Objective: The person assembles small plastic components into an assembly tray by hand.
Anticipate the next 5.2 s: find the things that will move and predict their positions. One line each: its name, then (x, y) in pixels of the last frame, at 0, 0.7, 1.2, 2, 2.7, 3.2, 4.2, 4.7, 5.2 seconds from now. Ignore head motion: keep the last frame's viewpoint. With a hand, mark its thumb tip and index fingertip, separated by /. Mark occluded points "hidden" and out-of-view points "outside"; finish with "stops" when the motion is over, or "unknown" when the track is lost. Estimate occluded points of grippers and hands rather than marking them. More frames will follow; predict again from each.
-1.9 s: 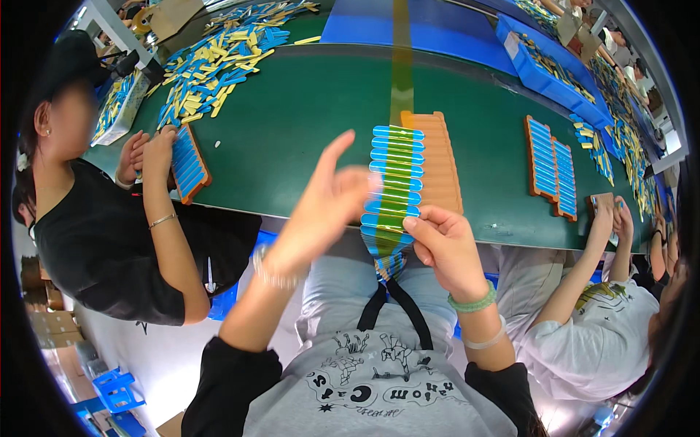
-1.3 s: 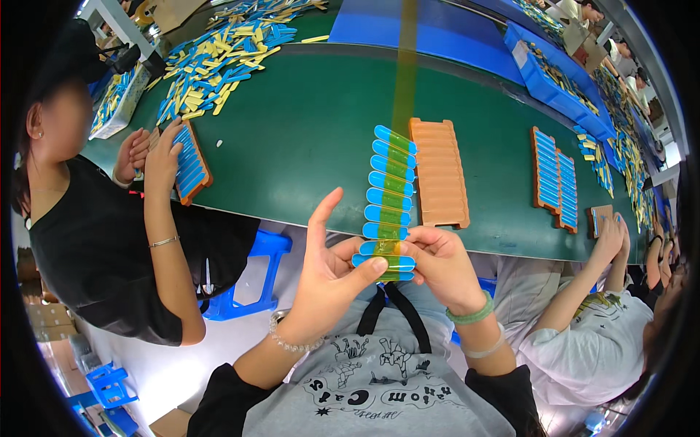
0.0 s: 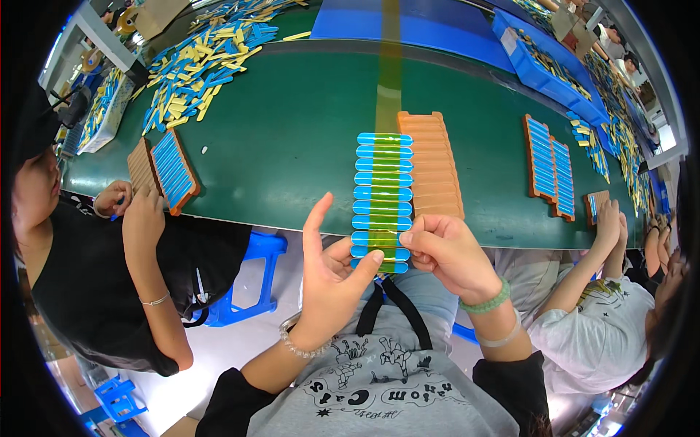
strip of blue sticks on yellow tape: (383, 201) (383, 198) (383, 195) (388, 193) (391, 193) (393, 190) (403, 191) (411, 191) (449, 299)
left hand: (378, 254)/(328, 198) (378, 245)/(332, 193) (381, 240)/(331, 189) (381, 237)/(331, 185) (385, 237)/(336, 186) (384, 234)/(334, 183) (386, 233)/(329, 177) (406, 238)/(356, 179) (446, 215)/(439, 146)
right hand: (403, 235)/(413, 243) (402, 233)/(406, 240) (385, 210)/(379, 215) (388, 223)/(376, 204) (389, 225)/(378, 203) (392, 225)/(380, 204) (406, 237)/(395, 188) (418, 128)/(403, 140) (465, 283)/(450, 280)

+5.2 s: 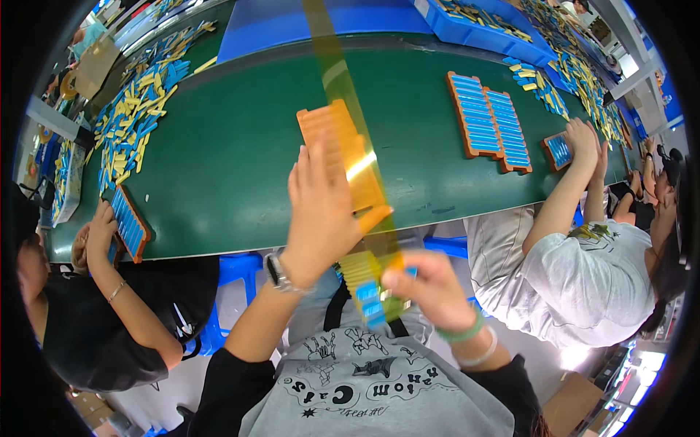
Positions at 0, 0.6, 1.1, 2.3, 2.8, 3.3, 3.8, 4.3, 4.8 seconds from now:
strip of blue sticks on yellow tape: (374, 293) (391, 304) (424, 302) (397, 290) (397, 271) (386, 268) (384, 263) (384, 264) (381, 259)
orange grooved tray: (343, 162) (226, 130) (219, 140) stops
orange grooved tray: (475, 115) (475, 115) (474, 112) (380, 184) stops
left hand: (373, 201)/(338, 136) (236, 171)/(214, 126) (460, 147)/(475, 98) (344, 219)/(332, 169) (370, 96)/(359, 78) (377, 119)/(349, 43) (371, 114)/(339, 42) stops
right hand: (386, 274)/(374, 272) (392, 299)/(387, 310) (422, 296)/(418, 307) (400, 277)/(390, 272) (402, 264)/(389, 259) (395, 264)/(395, 254) (392, 263)/(391, 237) (389, 264)/(390, 237) (391, 277)/(394, 240)

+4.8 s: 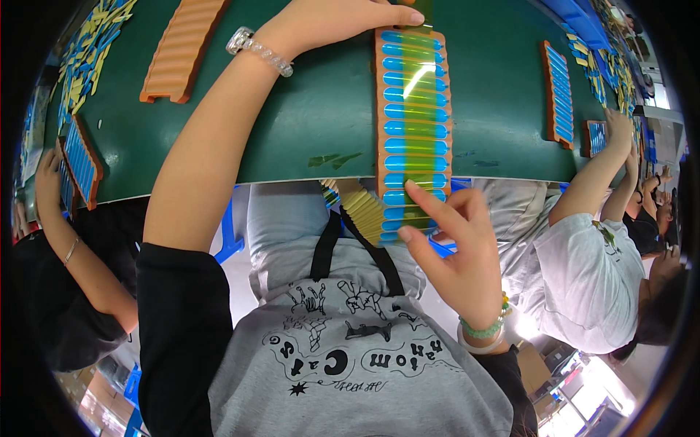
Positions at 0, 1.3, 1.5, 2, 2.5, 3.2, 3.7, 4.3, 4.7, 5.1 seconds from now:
strip of blue sticks on yellow tape: (405, 216) (414, 137) (409, 128) (419, 119) (423, 115) (361, 90) (376, 92) (364, 97) (361, 88) (415, 107)
orange grooved tray: (413, 110) (413, 110) (413, 110) (413, 110) (413, 110) (472, 19) (535, 12) stops
orange grooved tray: (559, 94) (559, 94) (559, 94) (559, 94) (559, 94) (559, 94) (559, 104) (389, 17) (363, 2) (367, 34)
left hand: (420, 19)/outside (429, 29)/outside (431, 21)/outside (428, 24)/outside (432, 31)/outside outside outside outside outside outside
right hand: (408, 238)/(420, 190) (425, 120)/(421, 110) (423, 81)/(419, 76) (431, 45)/(424, 36) (476, 76)/(467, 60) (464, 24)/(475, 10) (531, 62)/(571, 58) (384, 36)/outside outside/(395, 7) (433, 47)/(432, 72)

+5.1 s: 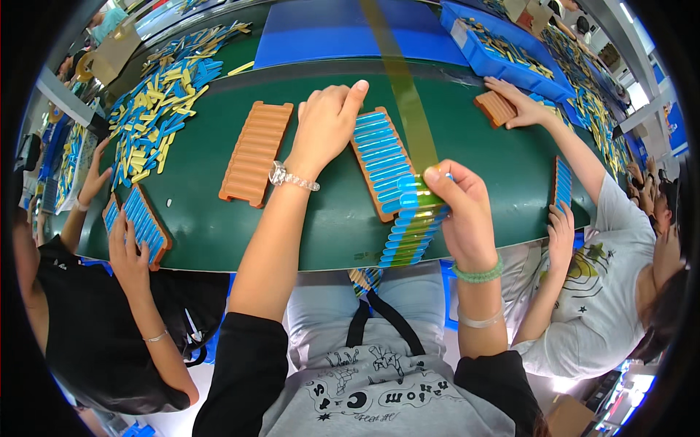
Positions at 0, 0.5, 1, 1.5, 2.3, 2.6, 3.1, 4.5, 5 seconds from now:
strip of blue sticks on yellow tape: (418, 216) (413, 304) (415, 282) (414, 278) (405, 232) (401, 221) (400, 216) (368, 198) (372, 202)
orange grooved tray: (384, 162) (401, 200) (401, 200) (401, 200) (401, 200) (401, 200) (401, 200) (406, 220) (513, 130)
left hand: (367, 89)/(358, 95) (406, 124)/(385, 99) (400, 134)/(351, 55) (396, 129)/(347, 57) (400, 129)/(352, 57) (394, 129)/(348, 66) (403, 133)/(359, 65) (343, 78)/(343, 38) (355, 83)/(365, 49)
right hand: (425, 179)/(426, 193) (419, 293)/(419, 297) (420, 270)/(418, 248) (415, 269)/(412, 248) (421, 273)/(417, 249) (419, 243)/(417, 236) (403, 194)/(401, 190) (380, 188)/(397, 136) (500, 104)/(501, 97)

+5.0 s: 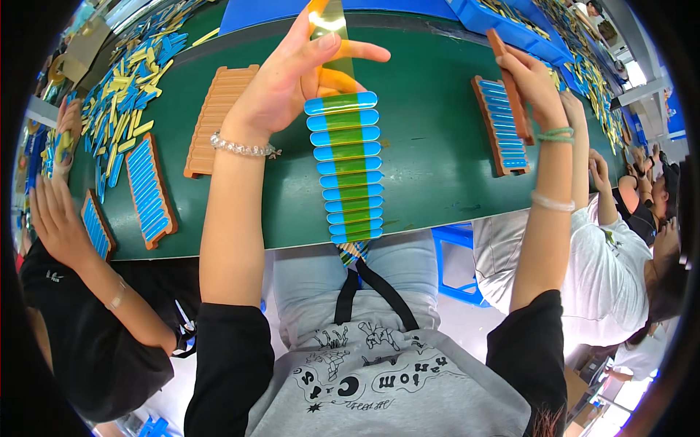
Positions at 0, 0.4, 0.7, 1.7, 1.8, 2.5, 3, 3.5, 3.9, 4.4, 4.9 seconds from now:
strip of blue sticks on yellow tape: (350, 166) (352, 166) (353, 166) (366, 170) (385, 180) (413, 259) (413, 242) (411, 242) (410, 241) (397, 200) (393, 187)
orange grooved tray: (511, 87) (533, 113) (525, 108) stops
orange grooved tray: (500, 126) (500, 126) (501, 120) (386, 162) stops
right hand: (496, 59)/(497, 53) (512, 92)/(524, 75) (489, 145)/(526, 112) (373, 106)/(365, 105) (404, 114)/(392, 115) (417, 251)/(423, 233) (413, 230)/(412, 210) stops

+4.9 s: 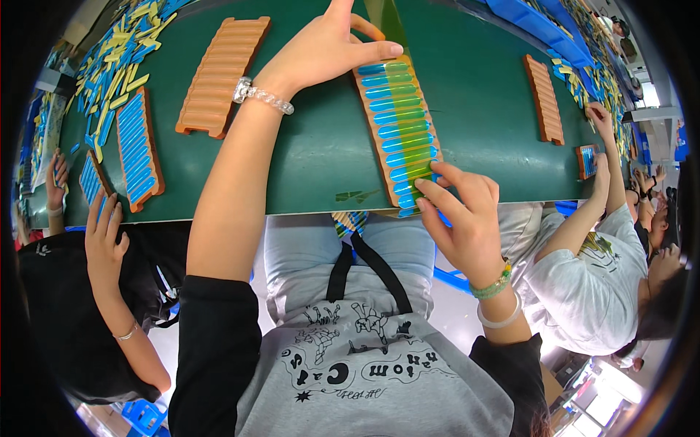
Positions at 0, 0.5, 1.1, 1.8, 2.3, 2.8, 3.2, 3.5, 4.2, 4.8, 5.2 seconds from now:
strip of blue sticks on yellow tape: (406, 158) (403, 152) (404, 146) (402, 143) (401, 142) (400, 140) (401, 142) (409, 145) (408, 134) (365, 122) (368, 128)
orange grooved tray: (399, 129) (399, 129) (399, 129) (399, 129) (399, 129) (399, 129) (399, 129) (399, 129) (399, 129) (407, 121) (467, 51)
right hand: (423, 206)/(426, 186) (416, 217)/(424, 184) (429, 199)/(427, 181) (430, 199)/(432, 183) (426, 191)/(425, 176) (417, 151)/(413, 141) (399, 99)/(396, 94) (389, 64)/(384, 63) (450, 88)/(443, 76) (383, 125)/(413, 69) (447, 42)/(467, 23)

